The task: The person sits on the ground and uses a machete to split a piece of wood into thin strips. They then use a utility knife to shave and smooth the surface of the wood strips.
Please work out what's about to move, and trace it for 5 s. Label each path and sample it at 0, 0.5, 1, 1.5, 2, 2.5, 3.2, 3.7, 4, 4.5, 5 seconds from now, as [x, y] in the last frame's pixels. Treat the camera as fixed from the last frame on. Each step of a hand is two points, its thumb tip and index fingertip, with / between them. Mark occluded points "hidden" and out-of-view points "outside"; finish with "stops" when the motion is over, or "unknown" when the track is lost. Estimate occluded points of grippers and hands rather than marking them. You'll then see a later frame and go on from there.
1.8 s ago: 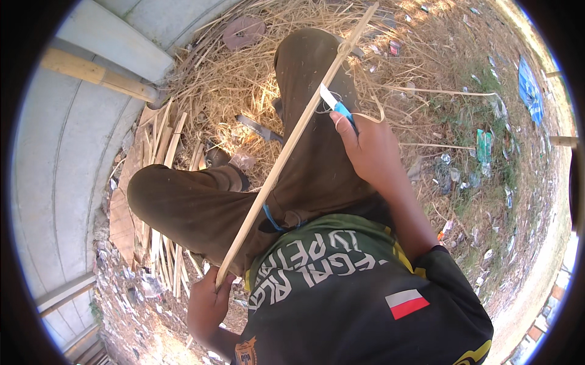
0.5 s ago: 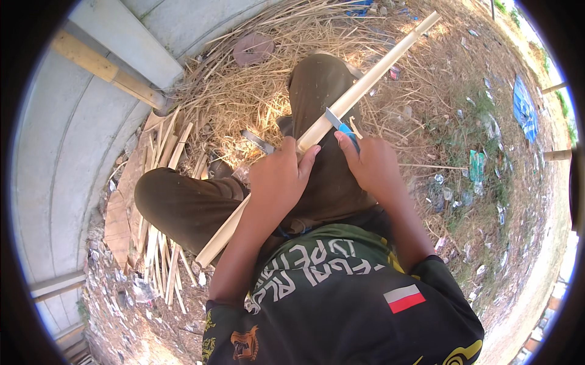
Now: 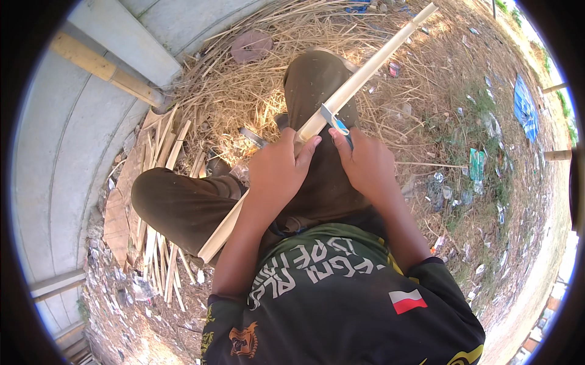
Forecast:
long pale wood strip: [313, 126] [307, 131] [300, 140] [290, 151] [287, 158] [279, 168] [267, 185] [277, 179] [285, 160] [312, 129] [311, 135]
blue utility knife: [339, 126] [334, 129] [339, 127] [327, 135] [327, 135] [331, 132] [336, 124] [346, 116] [341, 120] [345, 125] [337, 125]
left hand: [318, 141]/[293, 148] [308, 153]/[285, 154] [293, 171]/[271, 176] [280, 192]/[260, 200] [271, 204]/[255, 207] [252, 229]/[235, 233] [216, 283]/[200, 288] [216, 290]/[203, 292] [238, 241]/[228, 234] [303, 156]/[291, 143] [278, 194]/[266, 180]
right hand: [335, 136]/[353, 147] [329, 139]/[350, 149] [329, 139]/[352, 150] [320, 145]/[347, 152] [320, 146]/[347, 152] [323, 143]/[349, 151] [331, 133]/[351, 147] [345, 123]/[356, 145] [339, 126]/[355, 147] [340, 131]/[356, 148] [333, 134]/[351, 146]

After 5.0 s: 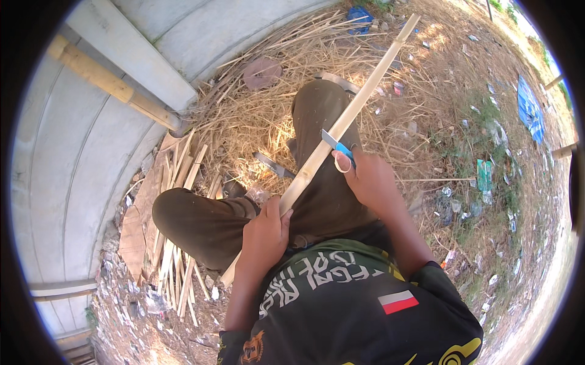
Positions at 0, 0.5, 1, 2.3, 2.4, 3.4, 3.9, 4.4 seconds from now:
long pale wood strip: [317, 159] [316, 159] [314, 161] [299, 177] [300, 175] [311, 169] [306, 178] [300, 187]
left hand: [289, 213]/[278, 201] [304, 186]/[298, 181] [301, 198]/[294, 189] [268, 243]/[260, 241] [271, 240]/[262, 239] [301, 199]/[289, 205] [286, 228]/[275, 231] [264, 259]/[252, 261]

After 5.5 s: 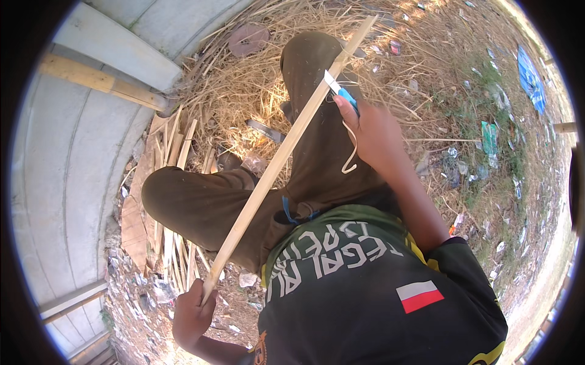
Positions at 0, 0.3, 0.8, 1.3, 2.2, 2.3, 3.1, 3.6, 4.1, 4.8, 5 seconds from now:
long pale wood strip: [277, 164] [272, 171] [295, 145] [318, 112] [314, 114] [314, 116] [298, 143] [292, 158] [281, 181] [274, 181] [291, 170]
blue utility knife: [344, 94] [345, 93] [347, 95] [348, 98] [341, 104] [341, 103] [341, 101] [342, 100] [344, 100] [346, 95] [354, 87]
left hand: [214, 292]/[204, 297] [211, 308]/[201, 312] [262, 245]/[239, 249] [323, 132]/[303, 143] [318, 136]/[298, 149] [316, 139]/[296, 153] [284, 211]/[263, 223] [267, 254]/[249, 263] [245, 295]/[230, 299] [227, 306]/[219, 308] [246, 289]/[243, 286]
right hand: [336, 103]/[358, 122] [337, 102]/[356, 118] [342, 101]/[361, 123] [344, 106]/[366, 124] [336, 112]/[361, 124] [336, 112]/[361, 124] [335, 110]/[361, 124] [335, 110]/[360, 123] [337, 107]/[360, 118] [339, 102]/[358, 119] [351, 89]/[360, 115]

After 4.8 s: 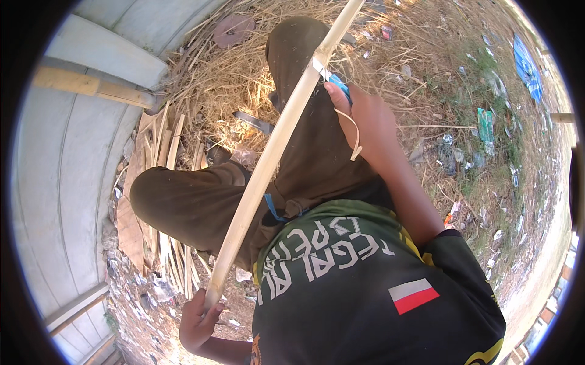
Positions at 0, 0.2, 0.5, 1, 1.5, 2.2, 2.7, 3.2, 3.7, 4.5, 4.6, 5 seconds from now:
long pale wood strip: [263, 173] [280, 161] [292, 139] [297, 113] [300, 102] [307, 99] [305, 100] [304, 112] [290, 140] [275, 162] [282, 146] [298, 105]
blue utility knife: [335, 82] [345, 73] [345, 77] [346, 84] [339, 91] [341, 96] [343, 93] [341, 89] [341, 81] [344, 75] [342, 78] [339, 86]
left hand: [221, 304]/[213, 306] [239, 285]/[236, 282] [247, 255]/[241, 254] [266, 180]/[260, 181] [280, 153]/[269, 167] [300, 119]/[289, 124] [293, 129]/[282, 138] [280, 180]/[270, 189] [255, 234]/[246, 239] [232, 277]/[225, 281] [246, 251]/[239, 255] [276, 178]/[264, 179]
right hand: [328, 90]/[350, 107] [341, 76]/[352, 102] [338, 81]/[355, 104] [338, 87]/[354, 104] [330, 98]/[356, 110] [333, 103]/[358, 111] [334, 98]/[357, 109] [334, 94]/[358, 112] [332, 87]/[355, 104] [336, 80]/[352, 101] [334, 82]/[352, 103] [333, 90]/[355, 105]

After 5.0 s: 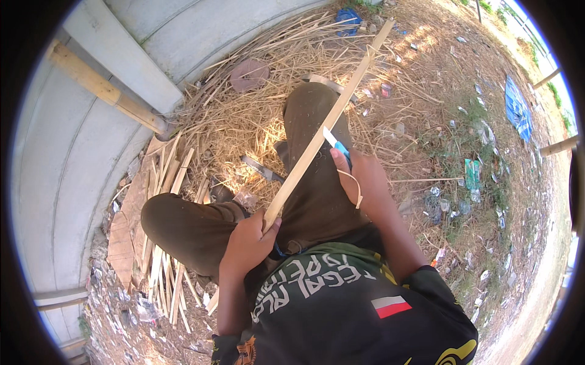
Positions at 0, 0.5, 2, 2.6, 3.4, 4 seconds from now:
long pale wood strip: [303, 162] [314, 147] [301, 178] [294, 193] [267, 212] [300, 173]
left hand: [279, 222]/[268, 222] [290, 201]/[279, 199] [278, 234]/[266, 228] [255, 272]/[242, 270] [211, 321]/[200, 321] [265, 237]/[258, 233]

